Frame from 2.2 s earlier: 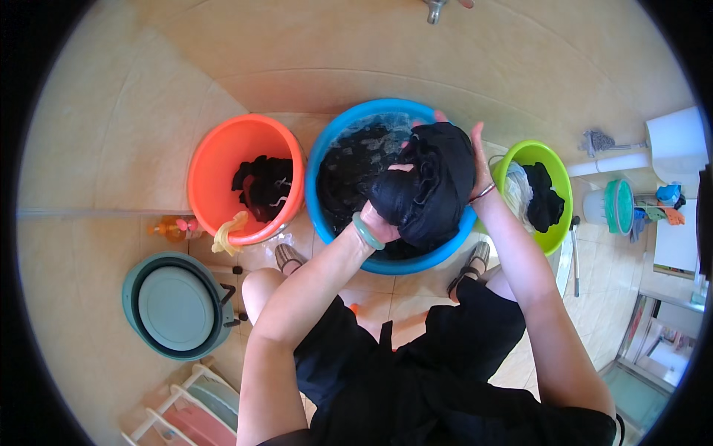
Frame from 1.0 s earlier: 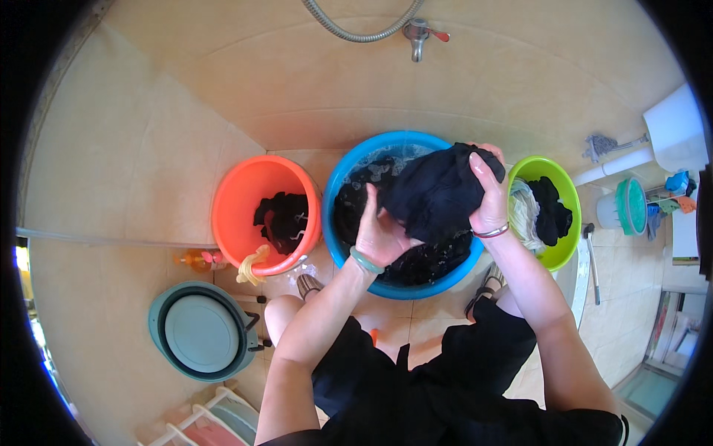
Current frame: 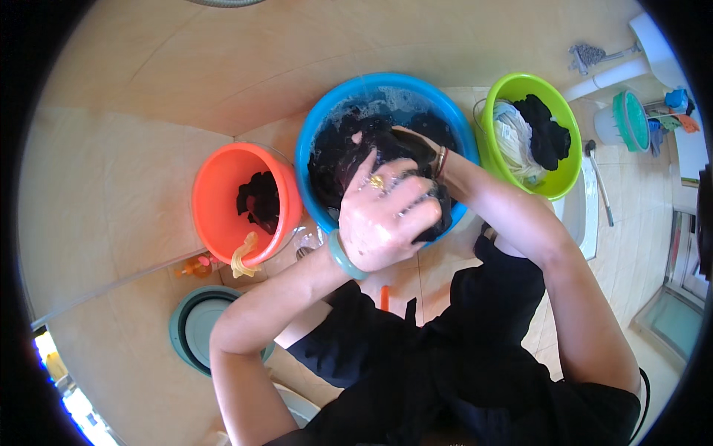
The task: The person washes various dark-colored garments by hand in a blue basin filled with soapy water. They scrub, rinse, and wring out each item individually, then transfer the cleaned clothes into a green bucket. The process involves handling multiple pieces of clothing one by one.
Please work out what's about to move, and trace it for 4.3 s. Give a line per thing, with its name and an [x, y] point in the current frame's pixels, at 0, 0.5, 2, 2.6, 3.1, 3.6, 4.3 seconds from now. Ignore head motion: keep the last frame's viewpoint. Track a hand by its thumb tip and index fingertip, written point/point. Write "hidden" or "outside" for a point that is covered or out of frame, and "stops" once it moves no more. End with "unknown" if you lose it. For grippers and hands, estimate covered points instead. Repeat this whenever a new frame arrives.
plain black garment: [399, 162] [394, 178] [518, 115] [528, 123] stops
black trousers with white drawstring: hidden hidden hidden hidden [380, 153] [361, 149] [391, 143]
left hand: [420, 223]/[423, 209] [434, 231]/[434, 230] [476, 105]/[494, 113] [398, 181]/[375, 158] [367, 197]/[360, 180] [358, 182]/[348, 166] [364, 168]/[350, 160]
right hand: [372, 140]/[354, 146] [354, 149]/[347, 145] [548, 88]/[541, 85] [452, 163]/[446, 127] [403, 193]/[395, 174] [397, 160]/[394, 157] [411, 110]/[399, 102]

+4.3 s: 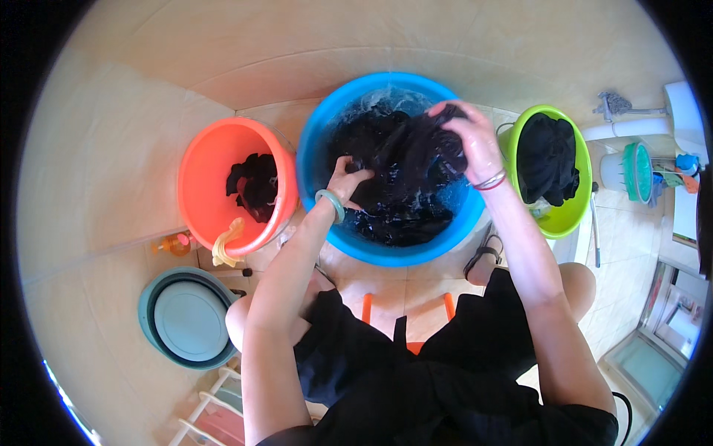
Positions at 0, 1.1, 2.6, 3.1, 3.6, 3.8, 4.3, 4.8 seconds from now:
black trousers with white drawstring: [410, 151] [389, 148] [415, 130] [428, 159] [417, 164] [403, 170] [391, 165] [395, 187]
left hand: [374, 172]/[358, 160] [354, 134]/[362, 123] [409, 161]/[383, 136] [396, 170]/[382, 105] [433, 127]/[435, 128] [379, 103]/[383, 114] [411, 90]/[420, 105] [395, 110]/[401, 122]
right hand: [445, 122]/[435, 111] [439, 121]/[434, 94] [464, 77]/[453, 76] [457, 130]/[450, 134] [433, 165]/[426, 123] [443, 132]/[439, 125] [416, 164]/[425, 129] [416, 170]/[421, 152]

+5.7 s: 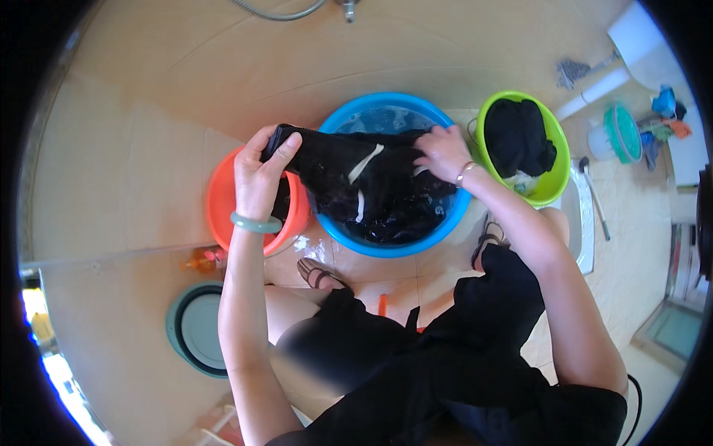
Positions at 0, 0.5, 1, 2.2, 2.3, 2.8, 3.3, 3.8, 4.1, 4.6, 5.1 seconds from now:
black trousers with white drawstring: [359, 169] [368, 126] [336, 74] [389, 164] [392, 167] [391, 160] [384, 154] [383, 142] [375, 141] [366, 90] [368, 78]
left hand: [298, 139]/[296, 133] [302, 142]/[299, 148] outside [377, 197]/[385, 178] [381, 199]/[385, 184] [378, 187]/[374, 177] [366, 178]/[357, 170] [365, 102]/[378, 110] [371, 111]/[347, 101] outside outside
right hand: [419, 162]/[423, 152] [434, 33]/[449, 43] unknown

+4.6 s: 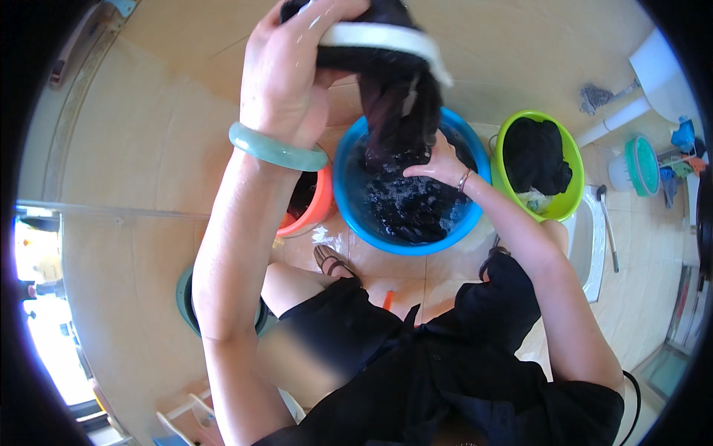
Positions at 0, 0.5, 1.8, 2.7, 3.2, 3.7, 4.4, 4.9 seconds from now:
black trousers with white drawstring: [396, 95] [399, 85] [416, 116] [408, 132] [436, 151] [432, 157] [420, 148] [427, 158]
left hand: [336, 3]/outside outside [387, 107]/[403, 87] [400, 137]/[422, 140] [456, 170]/[450, 158] [444, 163]/[420, 156] [435, 154]/[434, 155] [443, 161]/[425, 154]
right hand: [405, 176]/[424, 115] [417, 144]/[421, 126] [484, 61]/[442, 58] [442, 92]/[428, 59] [413, 119]/[424, 112] [409, 125]/[415, 112] [406, 99]/[398, 105] [409, 104]/[411, 123]

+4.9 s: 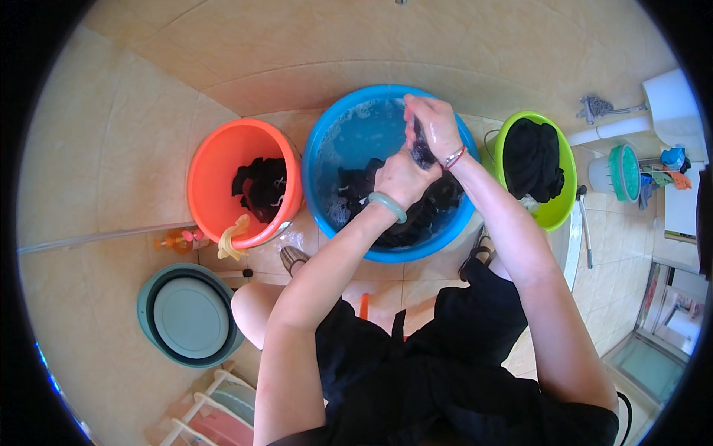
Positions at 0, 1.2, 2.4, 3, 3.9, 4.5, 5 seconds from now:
black trousers with white drawstring: [423, 162] [434, 219] [379, 230] [391, 249] [396, 256] [395, 271] [409, 272]
left hand: [443, 167]/[416, 154] [375, 193]/[424, 168] [378, 177]/[415, 180] [397, 180]/[407, 185] [407, 186]/[405, 179] [419, 180]/[428, 186] [417, 181]/[465, 193]
right hand: [408, 96]/[408, 119] [425, 190]/[391, 193] [409, 186]/[413, 179] [463, 177]/[449, 171] [406, 167]/[409, 160] [417, 131]/[404, 135] [472, 133]/[435, 121]

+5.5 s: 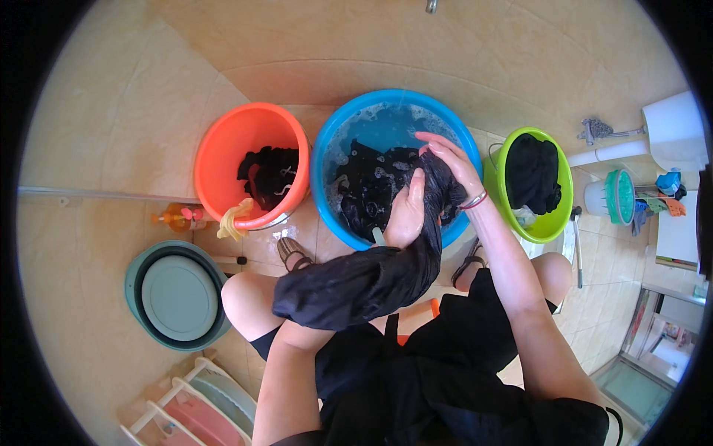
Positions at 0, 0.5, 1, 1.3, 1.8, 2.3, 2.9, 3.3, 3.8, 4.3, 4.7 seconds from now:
black trousers with white drawstring: [390, 268] [392, 253] [341, 223] [451, 166] [545, 177] [538, 189] [526, 196] [524, 195] [532, 185] stops
small black garment: [373, 190] [373, 190] [373, 190] [373, 190] [373, 190] [373, 190] [373, 190] [373, 190] [391, 163] [390, 156] [399, 143]
left hand: [415, 169]/[436, 196] [401, 169]/[405, 189] [384, 168]/[380, 169] [401, 164]/[361, 142] [541, 206]/[541, 156] [536, 202]/[538, 163] [498, 215]/[506, 192] [415, 221]/[415, 209] [378, 219]/[382, 195] [390, 204]/[391, 187] [357, 158]/[382, 166]
right hand: [432, 143]/[418, 136] [418, 140]/[411, 152] [380, 259]/[376, 175] [494, 157]/[497, 137] [571, 185]/[570, 172] [542, 194]/[560, 181] [519, 175]/[526, 168] [522, 158]/[525, 156] [402, 205]/[397, 167] [412, 183]/[414, 175] [401, 185]/[394, 168]

